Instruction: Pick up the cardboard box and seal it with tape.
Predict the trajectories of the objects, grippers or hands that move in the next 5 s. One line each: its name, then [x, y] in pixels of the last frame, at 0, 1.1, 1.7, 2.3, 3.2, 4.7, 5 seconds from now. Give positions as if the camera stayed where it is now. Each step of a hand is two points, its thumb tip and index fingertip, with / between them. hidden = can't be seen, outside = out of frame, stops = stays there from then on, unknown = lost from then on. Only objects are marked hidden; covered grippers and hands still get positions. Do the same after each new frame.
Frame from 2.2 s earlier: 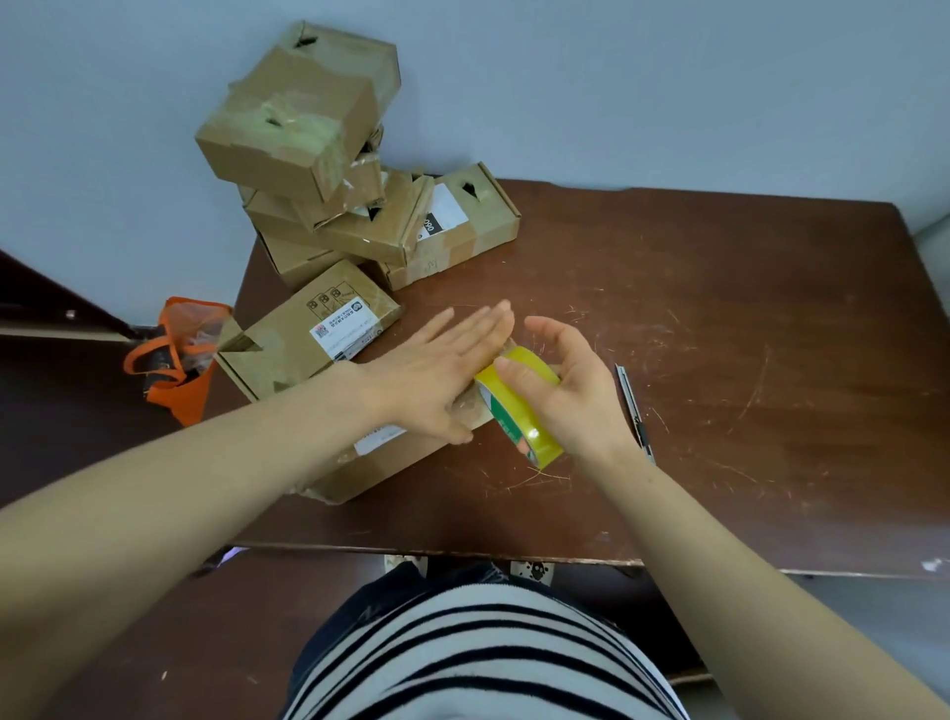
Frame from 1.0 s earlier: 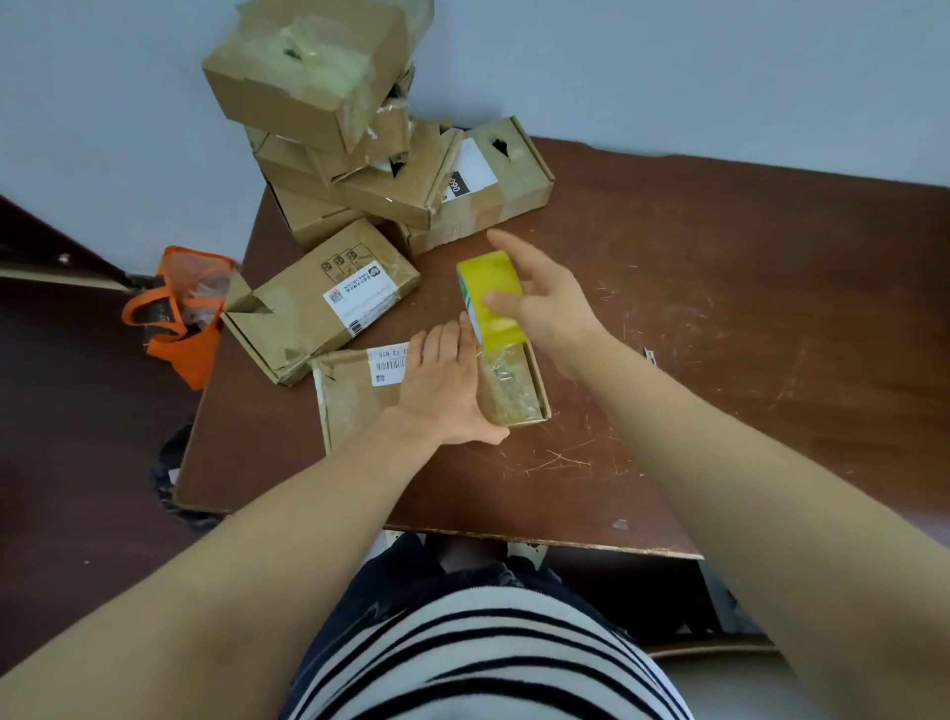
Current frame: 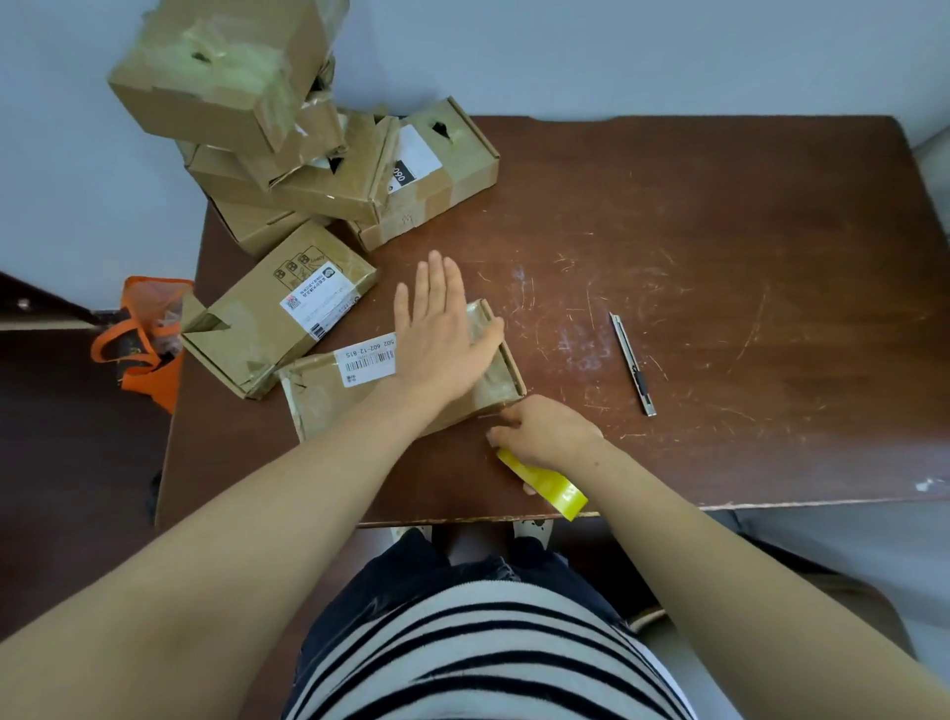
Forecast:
yellow tape roll: [543, 482] [558, 482] [539, 468] [536, 471] [533, 471] [496, 499] [502, 505]
silver utility knife: [632, 364] [632, 364] [632, 357] [644, 337] [558, 395] [641, 373] [641, 373]
left hand: [499, 313]/[444, 251] [480, 332]/[469, 316] [523, 422]/[521, 429] [520, 426]/[528, 431] [524, 413]/[525, 428] [485, 436]/[489, 450] [488, 444]/[494, 458]
right hand: [491, 429]/[500, 438] [529, 433]/[546, 386] [633, 360]/[655, 338] [641, 359]/[624, 342] [595, 367]/[576, 386] [499, 406]/[484, 378] [501, 403]/[481, 368]

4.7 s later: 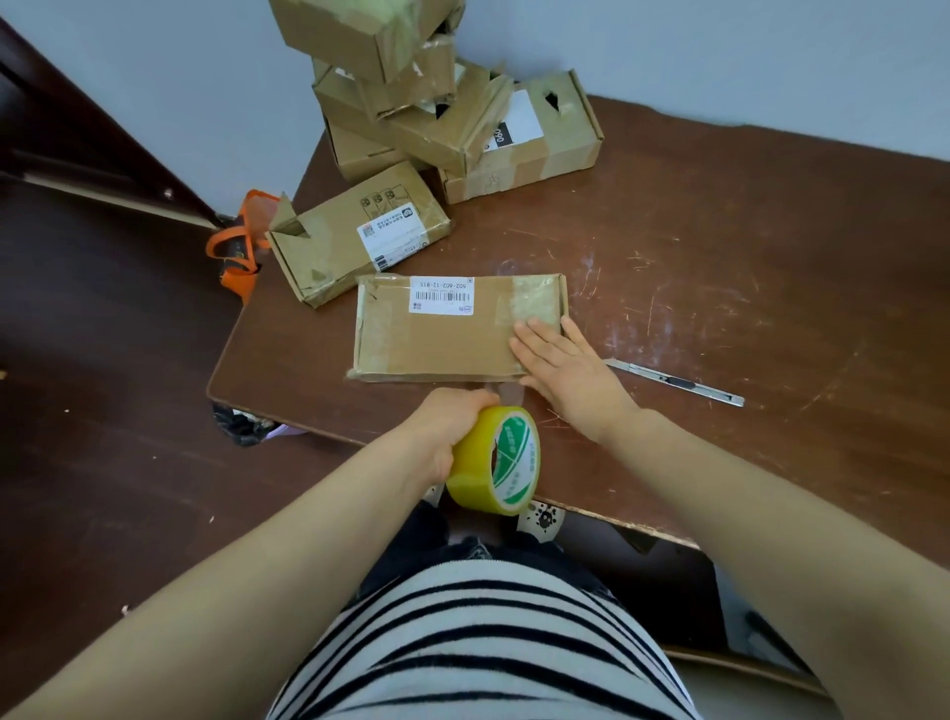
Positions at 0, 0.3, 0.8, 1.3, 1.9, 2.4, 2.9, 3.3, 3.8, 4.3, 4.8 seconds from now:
yellow tape roll: [494, 460] [499, 469] [494, 452] [488, 432] [535, 383] [568, 374] [583, 379] [587, 382] [600, 374] [588, 390] [594, 389]
left hand: [502, 400]/[501, 412] [503, 408]/[504, 423] [495, 391]/[497, 404] [490, 367]/[492, 382] [549, 340]/[551, 314] [571, 291]/[573, 308] [585, 292]/[590, 316] [583, 297]/[590, 316] [593, 303]/[600, 319] [605, 326]/[609, 314] [578, 335]/[591, 336]
right hand: [527, 379]/[522, 351] [529, 378]/[521, 340] [535, 372]/[518, 326] [562, 361]/[530, 311] [559, 317]/[554, 324] [594, 293]/[592, 287] [608, 309]/[611, 300] [620, 313]/[612, 298] [619, 296]/[614, 299] [611, 318]/[610, 319] [563, 415]/[577, 367]

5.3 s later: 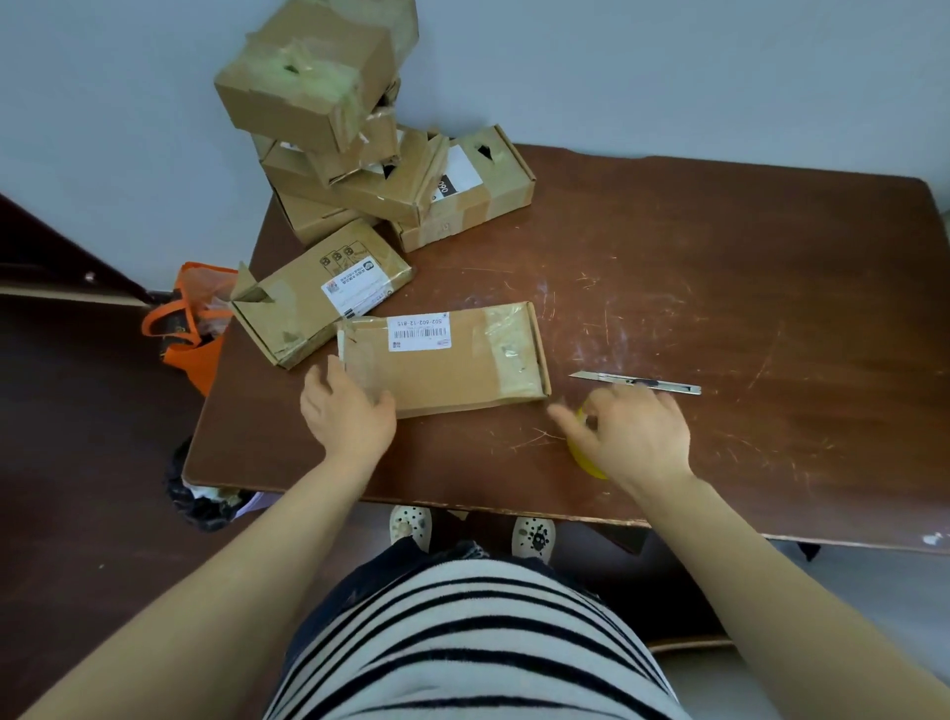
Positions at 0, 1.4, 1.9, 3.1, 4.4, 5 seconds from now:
flat cardboard box with barcode label: [442, 359] [498, 306] [657, 261] [941, 250] outside [903, 161]
left hand: [382, 389]/[326, 356] [419, 308]/[413, 267] [550, 237]/[563, 232] [742, 267]/[725, 241] [838, 209]/[769, 182] [536, 256]/[482, 236]
right hand: [558, 402]/[591, 413] [591, 352]/[611, 300] [730, 317]/[742, 299] outside outside [630, 216]/[608, 208]

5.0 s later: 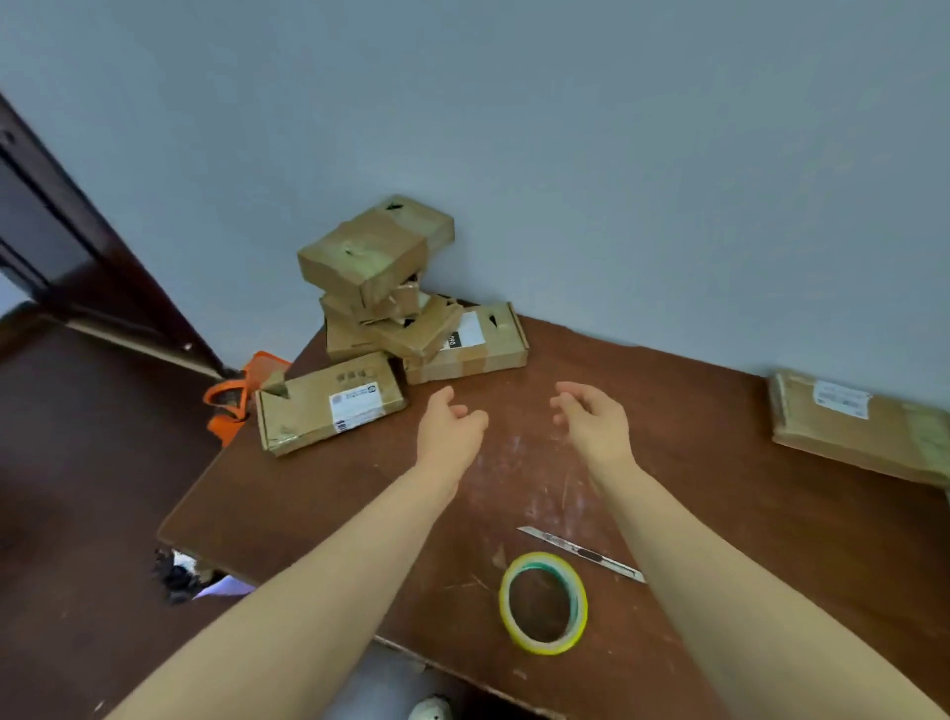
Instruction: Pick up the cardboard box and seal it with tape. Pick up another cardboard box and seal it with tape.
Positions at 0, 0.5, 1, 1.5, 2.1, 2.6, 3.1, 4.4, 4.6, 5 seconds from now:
plain cardboard box with holes: [376, 246] [376, 246] [374, 247] [385, 252] [513, 406] [479, 457] stops
left hand: [482, 414]/[449, 388] [358, 386]/[329, 368] [296, 344]/[277, 326] [279, 281]/[307, 294] [455, 434]/[454, 417] [427, 463]/[417, 461] [465, 473]/[418, 431] [467, 465]/[432, 441] [461, 478]/[428, 441] [465, 466]/[432, 445]
right hand: [569, 398]/[556, 387] [424, 331]/[418, 334] [351, 266]/[371, 288] [370, 329]/[392, 325] [512, 473]/[521, 461] [505, 502]/[509, 489] [499, 519]/[477, 447] stops

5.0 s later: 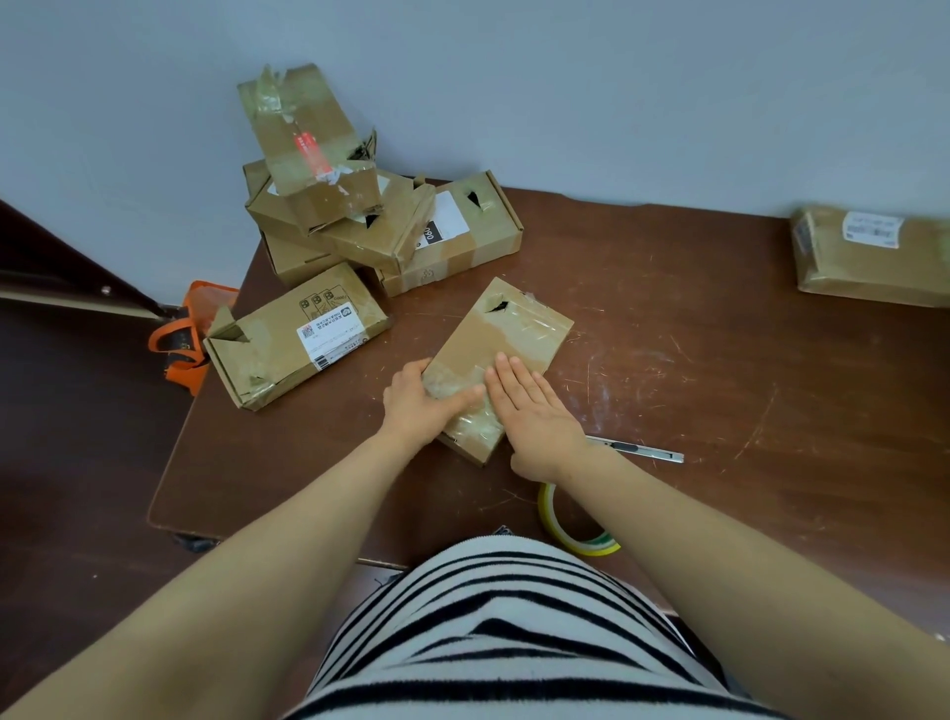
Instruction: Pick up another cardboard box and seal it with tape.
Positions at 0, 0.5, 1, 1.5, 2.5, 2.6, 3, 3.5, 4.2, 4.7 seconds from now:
left hand: [483, 384]/[436, 364] [485, 390]/[436, 365] [445, 343]/[421, 325] [505, 296]/[478, 290] [474, 298]/[476, 293] [473, 299]/[475, 294] [472, 297]/[475, 293] [472, 299]/[476, 295] [533, 346]/[504, 297] [507, 341]/[511, 321]
right hand: [524, 436]/[491, 359] [522, 438]/[492, 359] [541, 385]/[513, 328] [531, 321]/[531, 289] [498, 291]/[519, 291] [491, 292]/[518, 295] [498, 293]/[522, 299] [495, 296]/[523, 301] [599, 322]/[588, 313] [541, 552]/[565, 505]

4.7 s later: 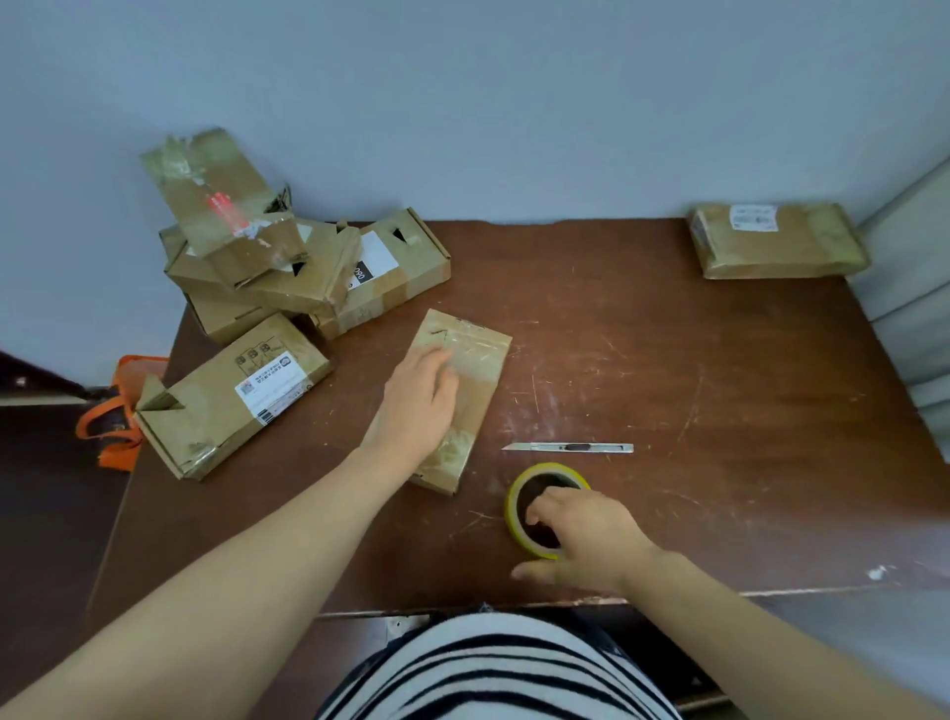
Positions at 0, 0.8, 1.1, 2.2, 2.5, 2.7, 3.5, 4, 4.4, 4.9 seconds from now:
yellow tape roll: [549, 509] [586, 451] [601, 434] [753, 422] [722, 387] [716, 377] [683, 375] stops
silver utility knife: [570, 447] [570, 447] [570, 447] [570, 447] [570, 447] [570, 447] [598, 476] [613, 440] [601, 422] [598, 477]
piece of clear tape: hidden hidden hidden hidden hidden hidden hidden hidden [549, 392] [544, 371]
left hand: [446, 364]/[448, 344] [554, 396]/[558, 403] [546, 371]/[548, 388] [545, 341]/[552, 353] [546, 374]/[549, 383] [536, 389]/[533, 387] [543, 392]/[545, 389] [541, 391]/[542, 390] [541, 391]/[538, 390] [535, 365]/[530, 367]
right hand: [512, 565]/[529, 514] [582, 457]/[579, 456] [614, 415]/[608, 434] [700, 379]/[732, 405] [674, 370]/[676, 362] [656, 356]/[644, 349] [613, 478]/[601, 461] [633, 456]/[619, 467] [620, 427]/[618, 448] [618, 483]/[620, 492]

